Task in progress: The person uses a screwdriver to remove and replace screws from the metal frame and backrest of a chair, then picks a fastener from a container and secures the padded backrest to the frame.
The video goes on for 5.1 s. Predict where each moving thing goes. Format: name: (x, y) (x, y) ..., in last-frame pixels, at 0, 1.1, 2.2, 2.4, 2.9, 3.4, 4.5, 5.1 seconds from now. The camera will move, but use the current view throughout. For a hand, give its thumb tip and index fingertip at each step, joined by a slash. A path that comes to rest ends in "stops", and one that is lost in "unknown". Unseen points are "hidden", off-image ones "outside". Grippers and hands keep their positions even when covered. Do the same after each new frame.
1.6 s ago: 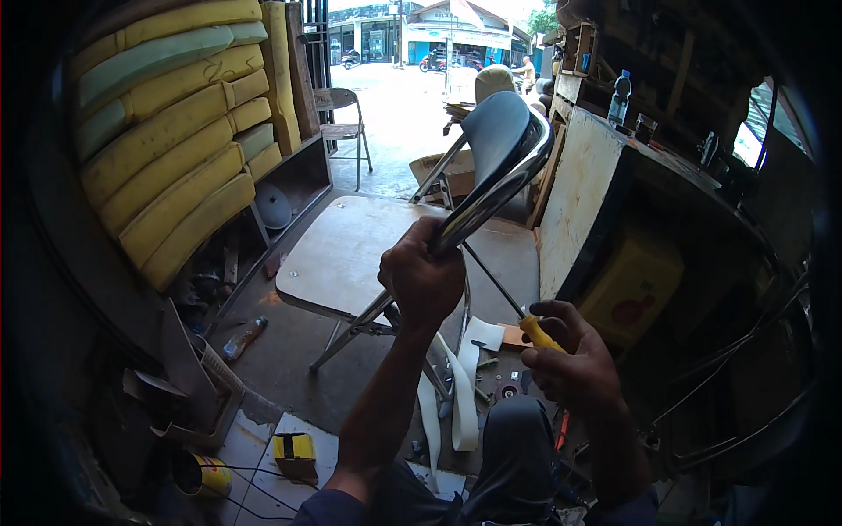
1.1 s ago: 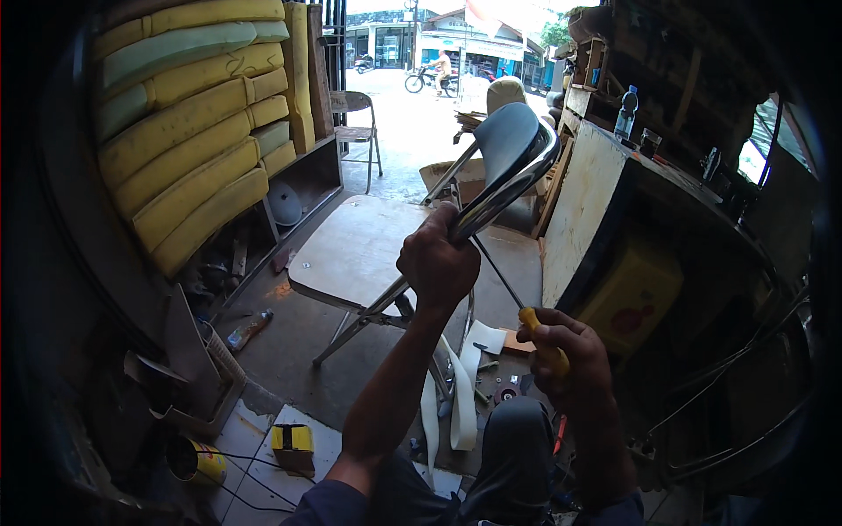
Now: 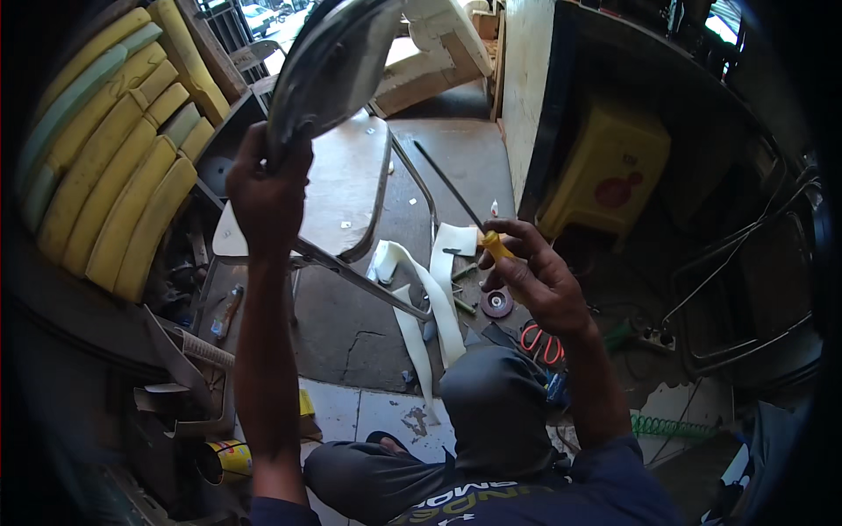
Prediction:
metal folding chair with padded backrest: (329, 158) (337, 129) (330, 143) (320, 143) (318, 144) (320, 150) (333, 138) (333, 137)
yellow-handled screwdriver: (484, 233) (474, 305) (372, 51) (369, 51) (357, 67) (340, 71) (408, 101) (446, 142)
left hand: (301, 138)/(288, 138) (292, 108)/(280, 95) (305, 111)/(298, 89) (304, 111)/(302, 92) (318, 104)/(306, 77) (320, 100)/(310, 75) (334, 119)/(322, 73) (327, 119)/(319, 74)
right hand: (497, 263)/(484, 233) (472, 309)/(478, 308) (333, 67)/(323, 61) (331, 68)/(323, 61) (328, 78)/(345, 52) (322, 85)/(344, 47) (370, 117)/(371, 98) (463, 185)/(460, 128)

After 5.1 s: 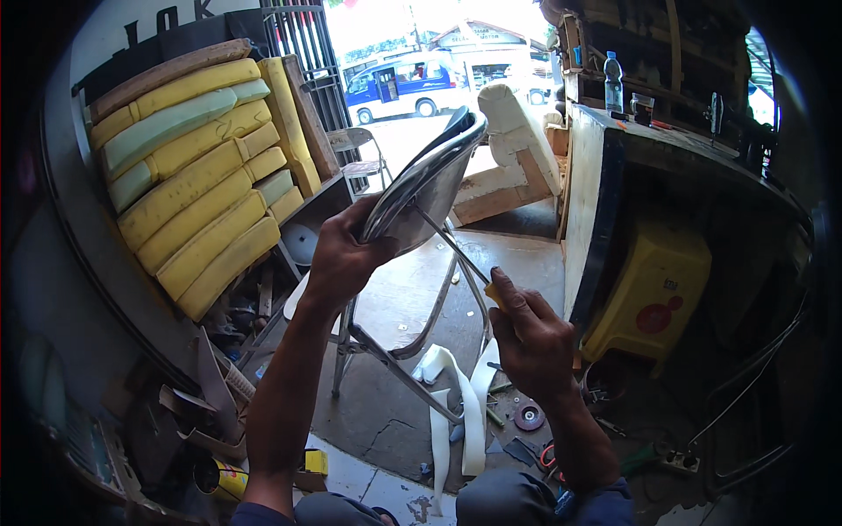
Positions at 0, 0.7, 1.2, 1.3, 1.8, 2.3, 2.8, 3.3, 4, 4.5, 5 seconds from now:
metal folding chair with padded backrest: (401, 260) (401, 258) (401, 260) (404, 259) (395, 266) (399, 266) (397, 268) (393, 267) (397, 265) (401, 267) (385, 266)
yellow-handled screwdriver: (485, 280) (500, 255) (500, 237) (505, 253) (498, 256) (499, 263) (504, 253) (490, 234) (491, 270) (505, 275) (412, 183)
left hand: (398, 247)/(398, 205) (398, 247)/(395, 201) (399, 250)/(399, 204) (401, 250)/(402, 204) (398, 249)/(401, 204) (396, 250)/(403, 204) (397, 251)/(404, 207) (396, 250)/(400, 202) (392, 249)/(392, 201) (383, 251)/(382, 206) (382, 251)/(381, 202)
right hand: (495, 315)/(497, 271) (520, 282)/(508, 243) (534, 273)/(515, 231) (527, 276)/(515, 238) (524, 283)/(526, 249) (529, 290)/(530, 260) (531, 286)/(526, 250) (535, 273)/(519, 234) (505, 303)/(507, 279) (449, 278)/(463, 262) (399, 214)/(411, 210)

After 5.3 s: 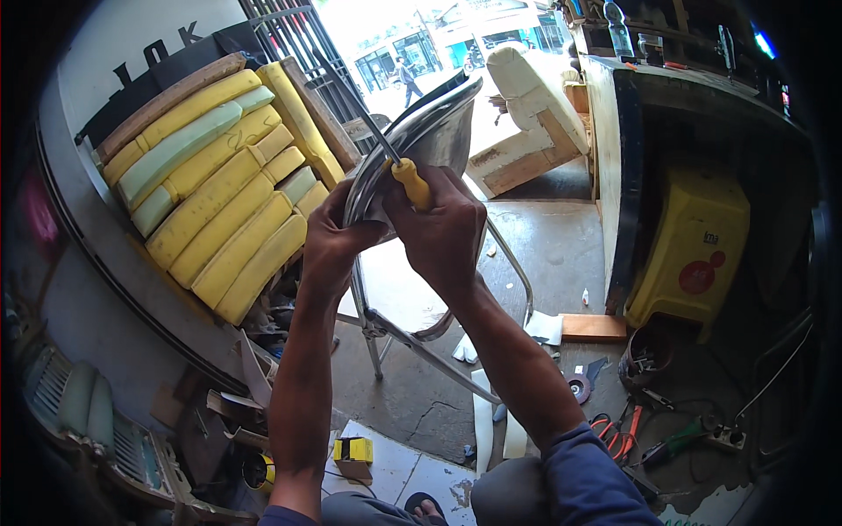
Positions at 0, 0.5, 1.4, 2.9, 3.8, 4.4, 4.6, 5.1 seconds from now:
metal folding chair with padded backrest: (391, 250) (409, 248) (394, 248) (395, 243) (392, 254) (391, 247) (392, 247) (382, 258)
yellow-handled screwdriver: (396, 159) (473, 184) (445, 169) (448, 172) (437, 169) (438, 169) (436, 167) (400, 174)
left hand: (383, 232)/(379, 181) (379, 232)/(373, 184) (379, 231)/(380, 178) (347, 172)/(380, 157) (388, 213)/(388, 193) (385, 222)/(384, 186) (383, 222)/(385, 189) (381, 215)/(384, 185)
right hand: (390, 192)/(406, 176) (433, 217)/(439, 216) (402, 193)/(407, 184) (402, 195)/(406, 188) (399, 195)/(406, 190) (401, 197)/(410, 190) (400, 195)/(411, 191) (389, 198)/(406, 189)

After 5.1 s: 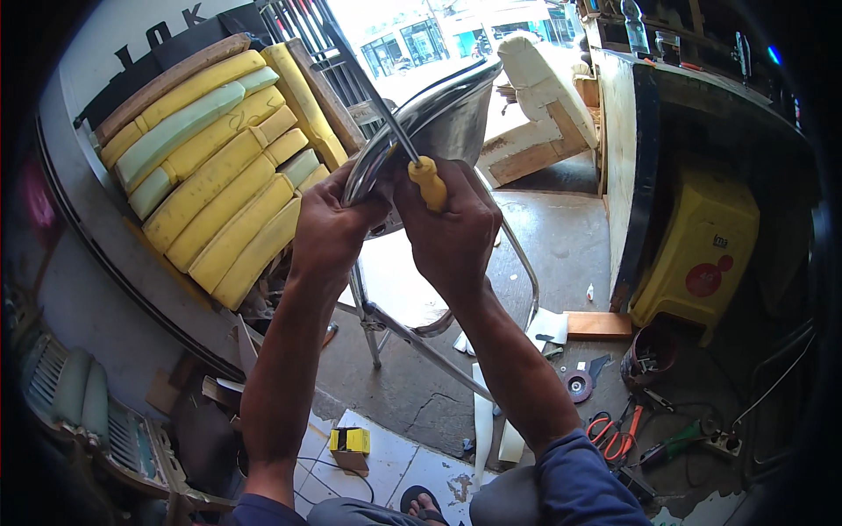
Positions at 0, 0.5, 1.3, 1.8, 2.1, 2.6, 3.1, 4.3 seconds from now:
metal folding chair with padded backrest: (391, 243) (393, 248) (394, 242) (402, 224) (405, 229) (403, 230) (401, 227) (394, 233)
yellow-handled screwdriver: (413, 154) (369, 172) (465, 178) (540, 263) (524, 242) (510, 216) (484, 212) (510, 229)
left hand: (391, 197)/(395, 165) (406, 191)/(405, 172) (418, 183)/(408, 163) (415, 174)/(410, 162) (414, 173)/(409, 162) (415, 174)/(411, 161) (414, 176)/(414, 155) (415, 173)/(419, 162)
right hand: (400, 179)/(419, 169) (411, 188)/(419, 178) (423, 211)/(418, 181) (542, 309)/(564, 265) (562, 285)/(547, 246) (561, 268)/(531, 223) (529, 280)/(516, 226) (541, 268)/(546, 234)

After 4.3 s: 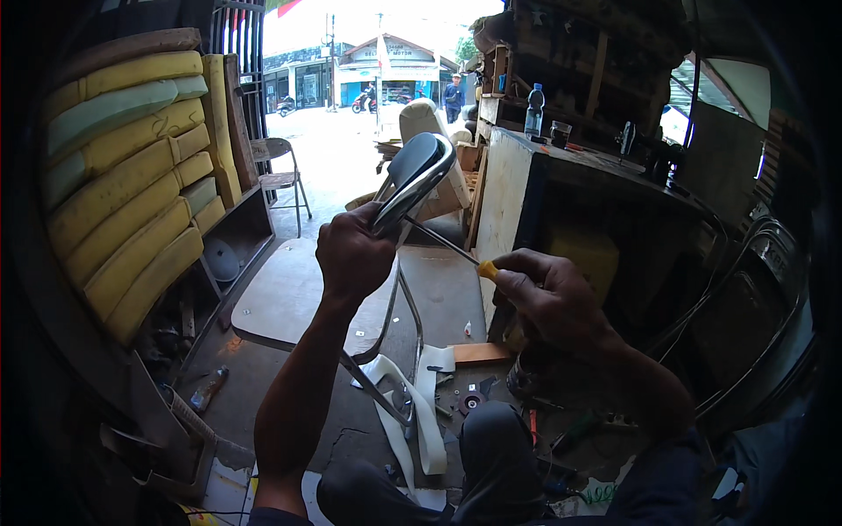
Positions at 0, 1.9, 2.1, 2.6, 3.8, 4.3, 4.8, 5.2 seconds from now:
metal folding chair with padded backrest: (368, 266) (363, 265) (363, 263) (365, 264) (380, 266) (390, 265) (388, 251) (371, 273)
yellow-handled screwdriver: (478, 263) (476, 264) (475, 264) (483, 263) (481, 291) (461, 341) (393, 264) (371, 240)
small metal screw: hidden hidden hidden hidden hidden hidden (372, 283) (360, 254)
left hand: (397, 219)/(395, 211) (405, 219)/(403, 210) (395, 218)/(392, 207) (393, 223)/(387, 204) (385, 226)/(383, 210) (368, 239)/(351, 240) (351, 239)/(346, 257) (333, 245)/(340, 259)
right hand: (503, 285)/(498, 266) (505, 289)/(496, 271) (501, 274)/(493, 244) (501, 282)/(498, 251) (484, 322)/(494, 288) (466, 366)/(466, 341) (383, 286)/(394, 273) (363, 266)/(377, 248)

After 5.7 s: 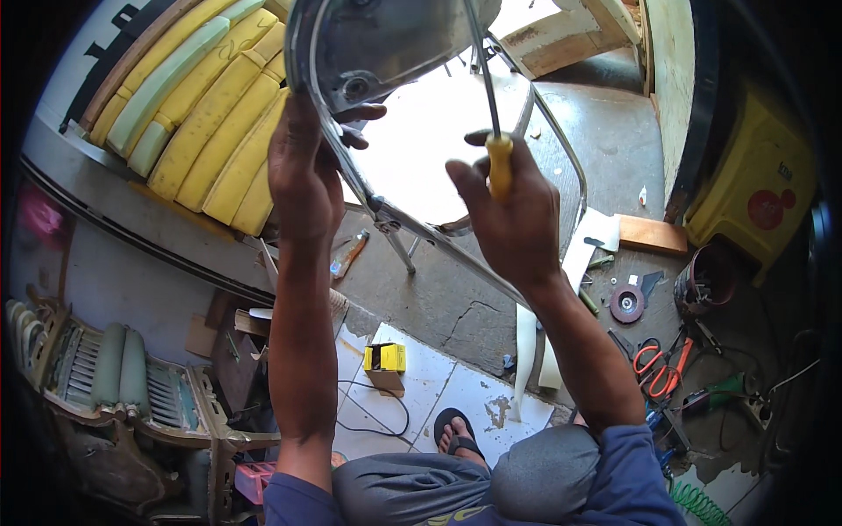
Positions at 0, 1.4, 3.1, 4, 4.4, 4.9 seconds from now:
metal folding chair with padded backrest: (414, 112) (431, 95) (450, 173) (408, 165) (402, 160) (397, 181)
yellow-handled screwdriver: (497, 131) (386, 165) (611, 382) stops
left hand: (288, 93)/(346, 88) (317, 89)/(358, 92) (273, 118)/(284, 101) (407, 104)/(414, 83) (411, 93)/(420, 69) (387, 356)/(385, 349)
right hand: (454, 166)/(475, 151) (479, 246)/(456, 167) (701, 283)/(700, 274) (588, 350)/(585, 346) (586, 359)/(585, 354) (586, 363)/(585, 357)

